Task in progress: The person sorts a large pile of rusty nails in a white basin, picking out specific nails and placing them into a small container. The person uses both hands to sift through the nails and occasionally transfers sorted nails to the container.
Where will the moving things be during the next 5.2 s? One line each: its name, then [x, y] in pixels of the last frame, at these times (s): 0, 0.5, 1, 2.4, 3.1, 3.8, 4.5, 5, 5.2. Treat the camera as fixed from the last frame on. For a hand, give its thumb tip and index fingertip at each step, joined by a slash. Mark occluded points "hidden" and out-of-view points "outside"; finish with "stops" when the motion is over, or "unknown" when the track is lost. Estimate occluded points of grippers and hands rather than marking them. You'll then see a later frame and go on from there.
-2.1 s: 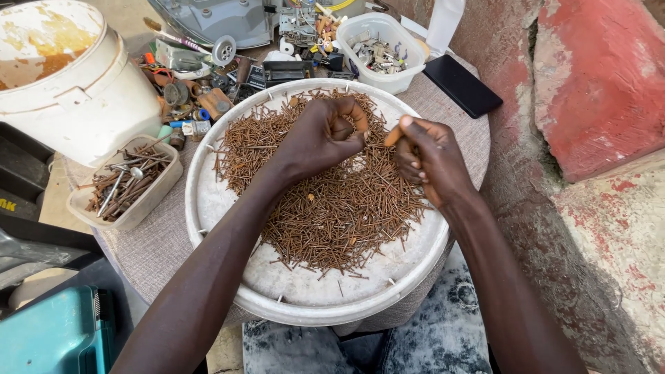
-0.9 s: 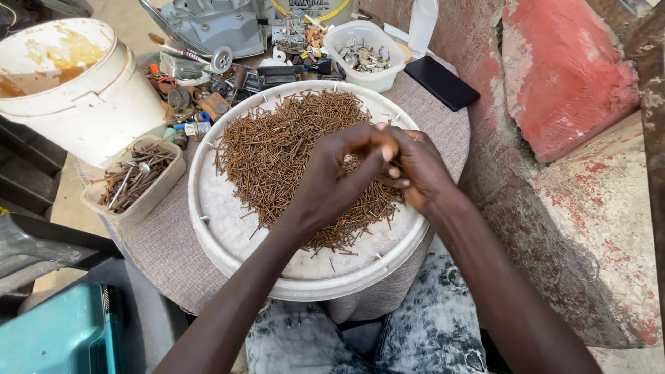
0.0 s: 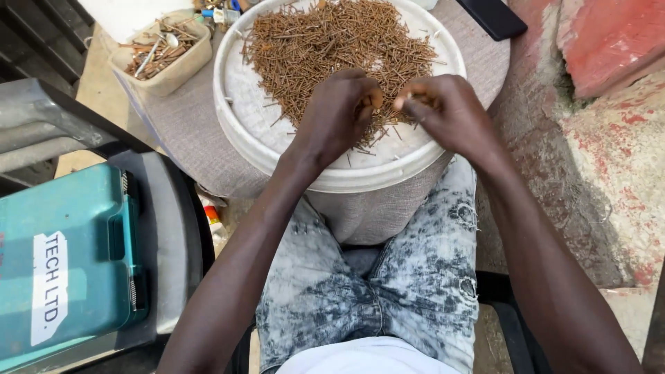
handful of silvery screws and nails: [420, 100] [421, 113] hidden [395, 95] [378, 118] [442, 58] [437, 84] [434, 101] [415, 101]
left hand: [368, 113]/[373, 111] [347, 125]/[369, 118] [360, 121]/[363, 118] [364, 53]/[369, 32] [315, 68]/[329, 51] [365, 147]/[379, 127] [355, 89]/[371, 82] [335, 82]/[358, 75] [358, 103]/[374, 100]
right hand: [408, 109]/[402, 112] [398, 117]/[397, 120] [408, 117]/[405, 123] [373, 65]/[363, 87] [359, 115]/[348, 110] [422, 36]/[423, 52] [420, 134]/[421, 124] [413, 114]/[401, 107] [390, 119]/[373, 108]

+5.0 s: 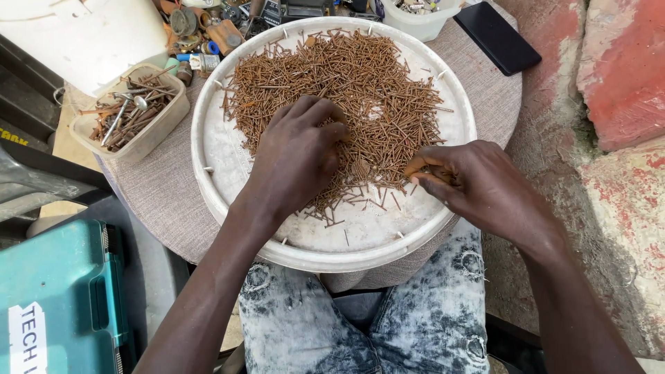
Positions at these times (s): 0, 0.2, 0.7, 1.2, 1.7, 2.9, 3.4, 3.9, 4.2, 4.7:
handful of silvery screws and nails: [439, 173] [416, 170] [370, 164] hidden hidden [476, 157] [448, 153] [479, 143] [460, 152] [459, 147]
flat rusty metal disc: [359, 168] [358, 169] [356, 171] [366, 132] outside hidden hidden hidden hidden hidden
left hand: [325, 149]/[351, 139] [351, 178]/[369, 171] [346, 183]/[334, 179] [341, 180]/[346, 168] [344, 180]/[348, 165] [373, 155]/[372, 166] [355, 160]/[363, 163] [357, 138]/[362, 136] [362, 138]/[368, 124] [371, 138]/[376, 106]
right hand: [415, 187]/[401, 178] [389, 190]/[369, 174] [369, 181]/[365, 170] [390, 119]/[384, 116] outside/[427, 1] [474, 129]/[460, 132] [432, 166]/[421, 152] [475, 109]/[456, 131] [431, 161]/[423, 147] [438, 136]/[431, 135]

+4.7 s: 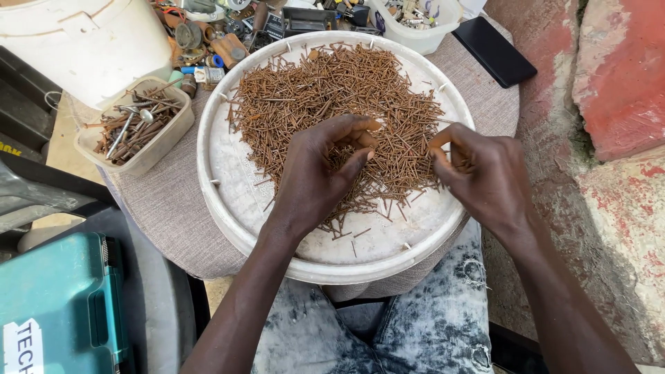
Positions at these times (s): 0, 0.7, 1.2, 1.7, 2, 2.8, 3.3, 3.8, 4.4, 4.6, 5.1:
handful of silvery screws and nails: [460, 159] [421, 148] [388, 138] [195, 134] [101, 132] hidden hidden hidden hidden hidden hidden
left hand: [375, 152]/[381, 121] [387, 157]/[386, 152] [348, 125]/[341, 79] [343, 170]/[338, 179] [329, 160]/[329, 158] [303, 147]/[320, 113] [285, 130]/[296, 111] [108, 151]/[120, 138] [166, 183]/[170, 165] [165, 185]/[166, 179] [137, 130]/[127, 129]
right hand: [439, 148]/[432, 148] [418, 135]/[401, 158] [366, 93]/[371, 119] [122, 96]/[147, 91] [97, 147]/[93, 144] [126, 112]/[97, 110] [413, 100]/[374, 99] [396, 134]/[377, 141] [373, 160]/[358, 159] [367, 159]/[354, 161] [384, 160]/[368, 159]

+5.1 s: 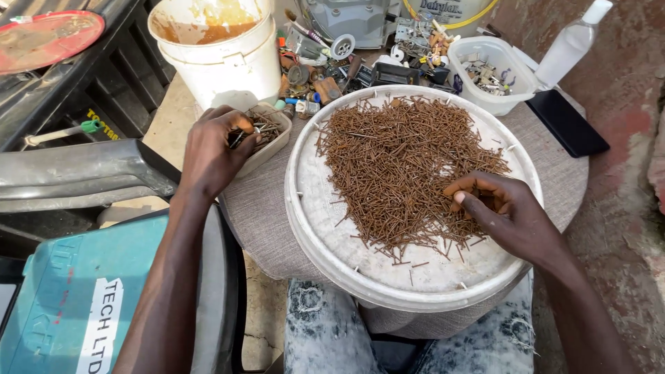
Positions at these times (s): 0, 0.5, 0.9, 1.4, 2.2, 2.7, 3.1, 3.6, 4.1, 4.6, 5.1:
small silver screw: [253, 129] [377, 45] hidden hidden hidden hidden hidden hidden hidden hidden hidden
left hand: [258, 137]/[252, 135] [361, 61]/[375, 42] [399, 104]/[409, 102] [390, 105]/[398, 107] [418, 106]/[419, 109] [411, 100]/[417, 113] [403, 95]/[415, 114] [391, 78]/[408, 81] [390, 77]/[404, 99] [399, 92]/[409, 116] [407, 95]/[409, 117]
right hand: [460, 196]/[444, 193] [367, 132]/[367, 134] [421, 111]/[417, 111] [413, 148]/[410, 147] [456, 118]/[451, 119] [423, 163]/[422, 172] [416, 156]/[406, 163] [442, 118]/[433, 119] [422, 125]/[417, 133] [493, 186]/[450, 188] [440, 147]/[442, 160]

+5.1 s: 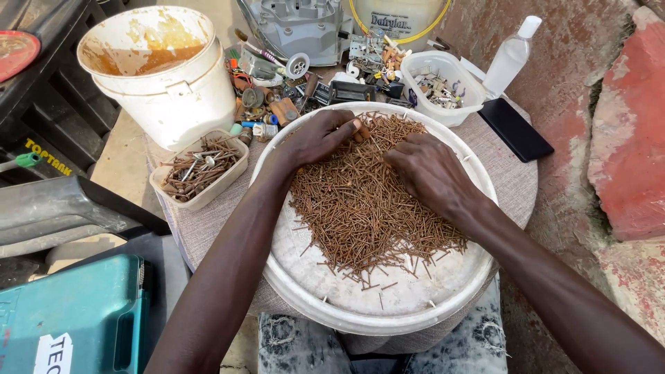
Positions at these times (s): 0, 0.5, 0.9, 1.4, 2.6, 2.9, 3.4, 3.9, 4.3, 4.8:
bunch of long rusty nails: hidden hidden hidden [441, 154] [397, 117] [377, 124] [366, 134] [379, 124] [382, 128] [399, 121]
left hand: [361, 119]/[366, 138] [360, 142]/[368, 136] [355, 128]/[367, 126] [338, 133]/[349, 132] [347, 143]/[346, 145] [337, 110]/[345, 105] [323, 103]/[327, 98] [369, 111]/[366, 106] [371, 114]/[367, 110] [351, 144]/[350, 144]
right hand: [399, 165]/[401, 177] [447, 180]/[442, 185] [394, 187]/[387, 191] [427, 154]/[418, 151] [394, 101]/[383, 88] [368, 135]/[360, 128] [353, 149]/[344, 147] [380, 95]/[365, 108] [369, 107]/[364, 118] [384, 97]/[380, 104]

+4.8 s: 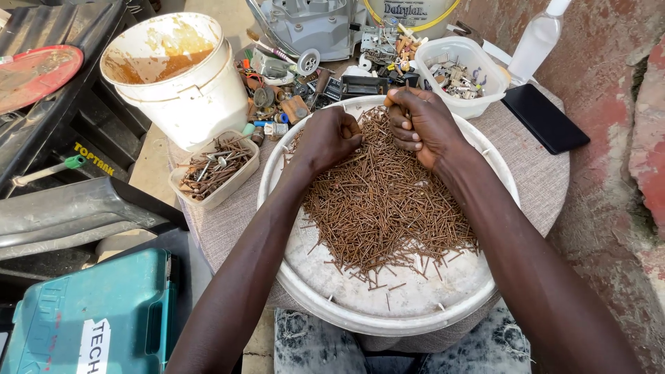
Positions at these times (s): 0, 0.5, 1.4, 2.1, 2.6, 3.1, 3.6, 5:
bunch of long rusty nails: [406, 117] [408, 115] [413, 109] [397, 111] [389, 118] [382, 125] [374, 132] [380, 160]
left hand: [360, 143]/[359, 143] [367, 125]/[366, 126] [362, 149]/[359, 147] [366, 113]/[367, 114] [322, 167]/[330, 164] [322, 169]/[325, 161] [319, 154]/[316, 153] [319, 155]/[328, 152]
right hand: [390, 93]/[386, 101] [384, 113]/[383, 124] [401, 77]/[405, 104] [371, 105]/[371, 107] [381, 101]/[382, 112] [354, 164]/[345, 160] [366, 113]/[357, 125] [379, 173]/[362, 160]

